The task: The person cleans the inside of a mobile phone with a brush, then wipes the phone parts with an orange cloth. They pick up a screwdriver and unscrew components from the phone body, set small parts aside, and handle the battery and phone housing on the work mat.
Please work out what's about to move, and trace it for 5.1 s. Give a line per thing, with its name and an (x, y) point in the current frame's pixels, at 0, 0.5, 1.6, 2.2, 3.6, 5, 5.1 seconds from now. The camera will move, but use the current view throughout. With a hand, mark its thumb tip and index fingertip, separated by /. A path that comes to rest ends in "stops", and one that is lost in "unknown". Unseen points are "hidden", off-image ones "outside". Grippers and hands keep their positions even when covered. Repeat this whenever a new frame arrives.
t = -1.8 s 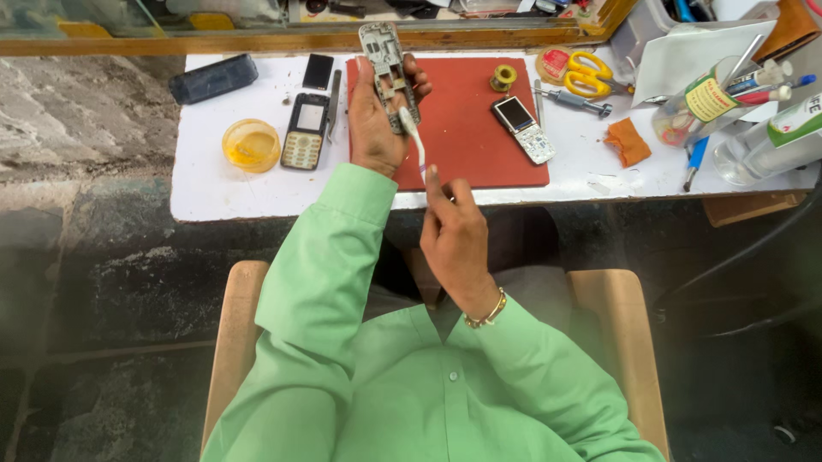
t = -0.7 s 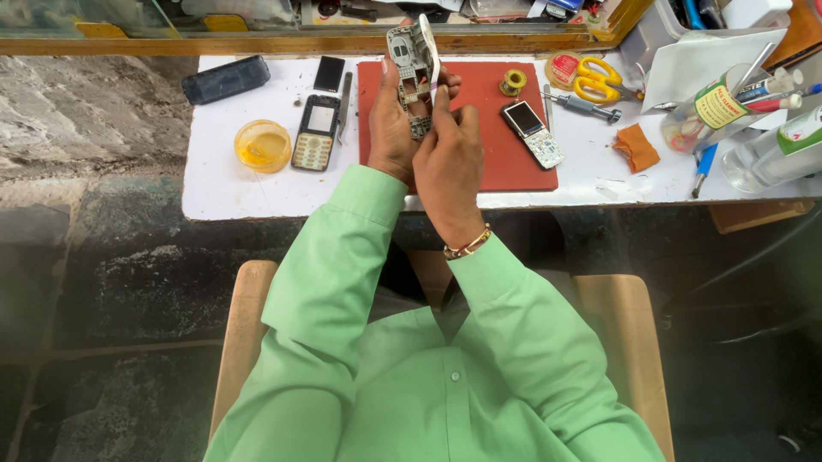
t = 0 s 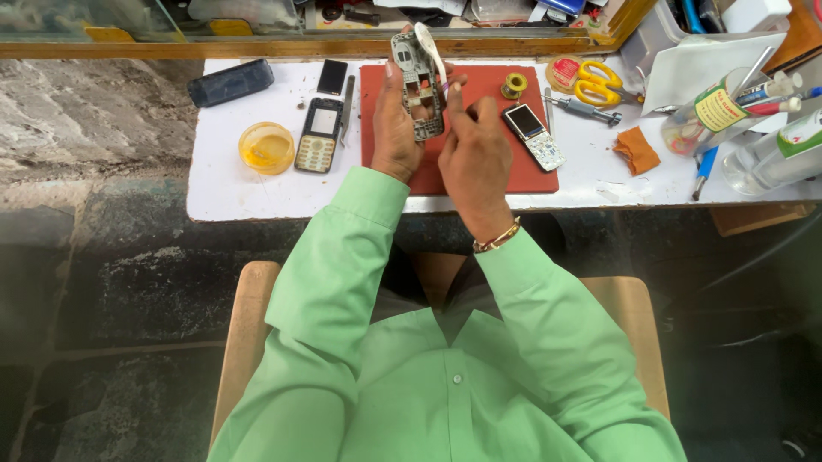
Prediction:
grey phone inner frame: (417, 85) (409, 86) (413, 83) (426, 117) (410, 126) stops
white and purple toothbrush: (443, 80) (452, 150) (437, 134) (431, 144) (584, 139) stops
orange cloth: (636, 150) (636, 150) (636, 150) (636, 150) (622, 144) (480, 137) (473, 138)
phone circuit board with screen: (533, 137) (533, 137) (533, 137) (533, 137) (533, 137) (502, 140) (506, 139)
left hand: (383, 60)/(426, 45) (379, 60)/(414, 42) (379, 60)/(430, 51) (379, 68)/(407, 37) (465, 105)/(468, 75) (468, 152)/(470, 87) (464, 149)/(469, 84)
right hand: (455, 130)/(451, 86) (465, 202)/(462, 162) (446, 184)/(446, 137) (448, 178)/(438, 148) (614, 153)/(626, 138) (480, 163)/(486, 131) (475, 168)/(472, 135)

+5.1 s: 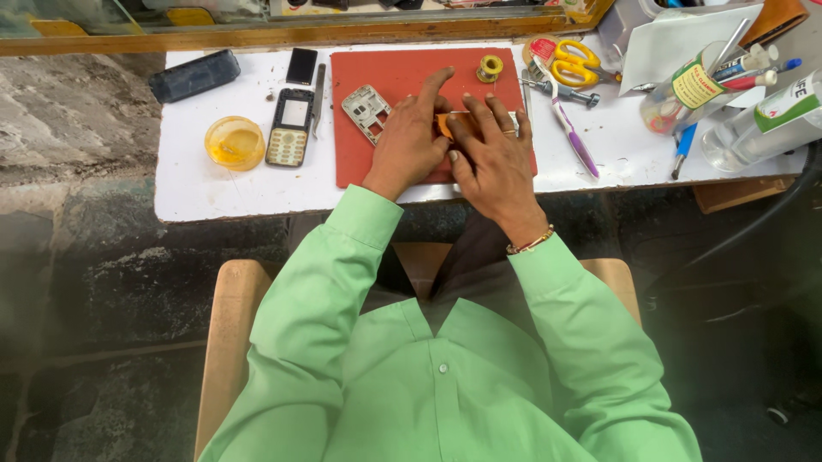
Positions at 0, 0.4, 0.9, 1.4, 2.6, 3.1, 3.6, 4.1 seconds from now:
orange cloth: (452, 124) (460, 122) (459, 127) (475, 120) (596, 148) (562, 194) (531, 198) (523, 204)
black phone front cover with keypad: (290, 127) (290, 127) (290, 127) (290, 127) (290, 127) (294, 115) (289, 111) (259, 97)
left hand: (446, 136)/(447, 68) (446, 137)/(446, 69) (447, 138)/(447, 69) (451, 140)/(445, 70) (330, 130)/(279, 102) (320, 137)/(283, 140) (303, 138)/(268, 104) (252, 117)/(239, 98)
right hand: (456, 155)/(453, 121) (451, 151)/(458, 117) (443, 157)/(457, 125) (445, 145)/(471, 114) (614, 155)/(606, 138) (575, 195)/(567, 179) (539, 200)/(532, 185) (526, 207)/(520, 187)

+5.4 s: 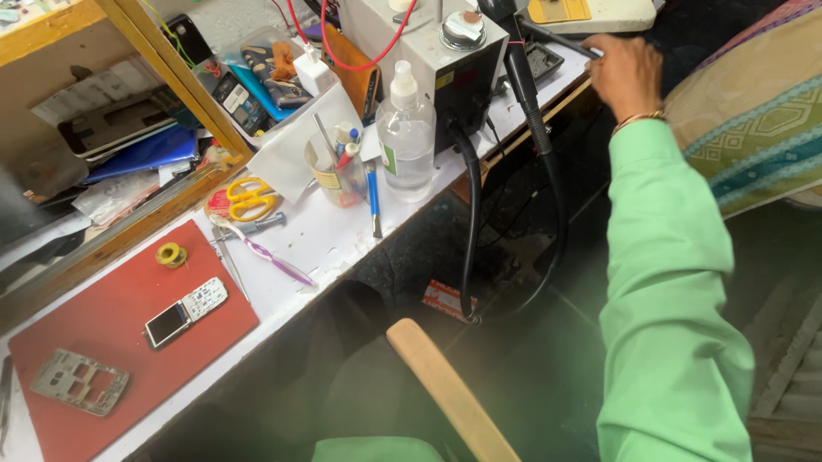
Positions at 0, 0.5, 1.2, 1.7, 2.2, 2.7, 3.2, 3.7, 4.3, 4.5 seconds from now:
orange cloth: hidden hidden (535, 122) (149, 313) (134, 314) (145, 311) (145, 308) (153, 320) (163, 303) (143, 315)
black phone front cover with keypad: hidden hidden (90, 372) (179, 309) (176, 305) (179, 305) (181, 307) (179, 305) (183, 309) (171, 307)
dark soldering iron with cord: (568, 44) (563, 40) (550, 29) hidden hidden hidden hidden hidden hidden hidden

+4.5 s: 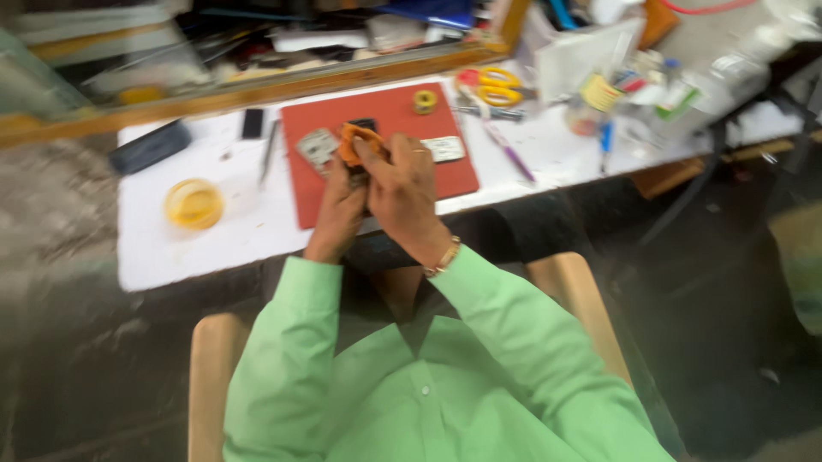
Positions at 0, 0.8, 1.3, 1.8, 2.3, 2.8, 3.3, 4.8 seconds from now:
orange cloth: (358, 142) (326, 132) (314, 147) (355, 142) (363, 140) (422, 151) (366, 166) (493, 103)
black phone front cover with keypad: (361, 151) (291, 139) (291, 128) (336, 154) (371, 161) (372, 159) (359, 156) (361, 154)
left hand: (370, 175)/(365, 138) (311, 156)/(306, 115) (304, 145)/(303, 104) (345, 178)/(336, 130) (379, 179)/(375, 135) (373, 162)/(371, 133) (349, 165)/(368, 141) (369, 160)/(354, 129)
right hand: (372, 171)/(358, 148) (310, 159)/(315, 136) (298, 165)/(303, 145) (346, 169)/(341, 143) (379, 170)/(361, 149) (444, 149)/(437, 135) (376, 188)/(373, 170) (490, 120)/(507, 96)

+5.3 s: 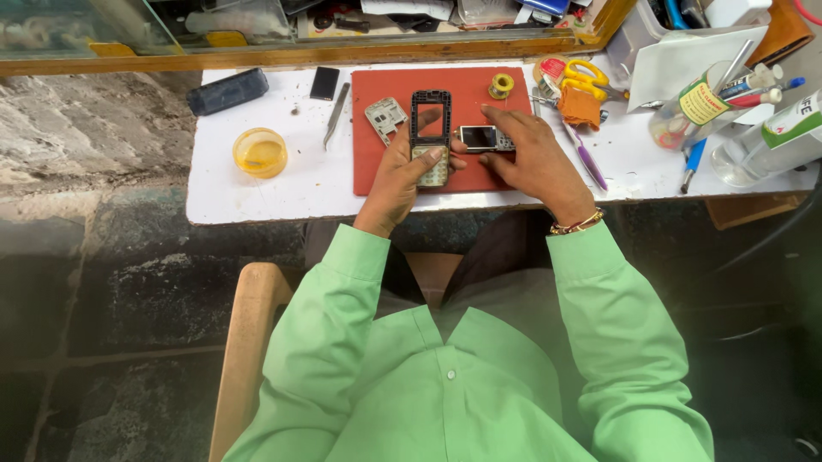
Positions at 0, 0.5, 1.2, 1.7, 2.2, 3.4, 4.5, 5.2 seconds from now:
phone circuit board with screen: (489, 137) (512, 132) (455, 110) (422, 118) (422, 118) (452, 142) stops
black phone front cover with keypad: (430, 139) (416, 134) (426, 134) (420, 127) (421, 125) (449, 144) stops
left hand: (440, 146)/(438, 112) (388, 120)/(431, 109) (405, 122)/(433, 107) (404, 122)/(431, 106) (405, 123)/(435, 105) (418, 134)/(427, 123) (436, 140)/(437, 133) (438, 136)/(438, 133)
right hand: (485, 160)/(485, 106) (514, 124)/(509, 116) (463, 113)/(464, 77) (433, 138)/(450, 91) (427, 142)/(426, 113) (492, 145)/(486, 133) (487, 147)/(489, 120) (479, 148)/(484, 122)

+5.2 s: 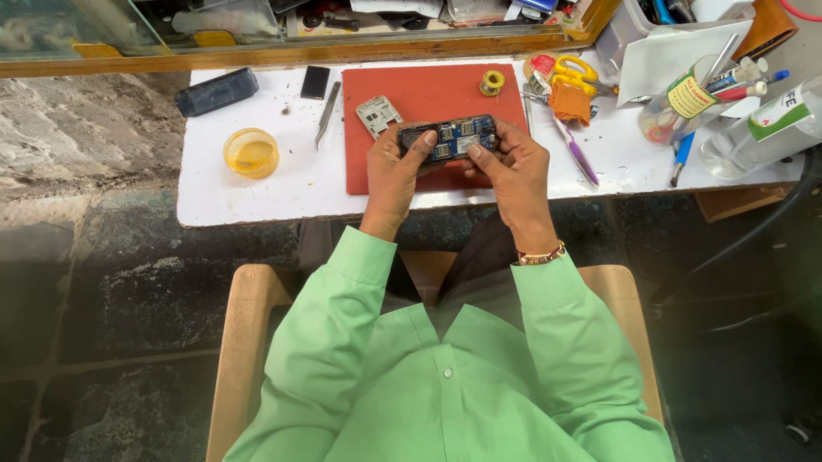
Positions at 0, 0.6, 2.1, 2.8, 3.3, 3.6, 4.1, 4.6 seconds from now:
grey phone inner frame: (379, 117) (379, 117) (419, 139) (419, 150) (429, 150) (430, 148) (433, 148) (437, 155)
phone circuit board with screen: (448, 140) (431, 153) hidden hidden hidden hidden hidden hidden
black phone front cover with keypad: (446, 142) (428, 156) (408, 154) (415, 161) (428, 134) (430, 131) (433, 138) (436, 149)
left hand: (430, 133)/(431, 130) (394, 149)/(404, 143) (366, 109)/(408, 126) (390, 124)/(409, 133) (395, 143)/(409, 131) (399, 142)/(410, 125) (404, 152)/(412, 134) (418, 162)/(426, 143)
right hand: (471, 146)/(476, 119) (498, 135)/(492, 122) (436, 166)/(435, 121) (430, 175)/(427, 129) (462, 149)/(459, 128) (464, 148)/(462, 125) (466, 149)/(467, 128) (451, 163)/(447, 142)

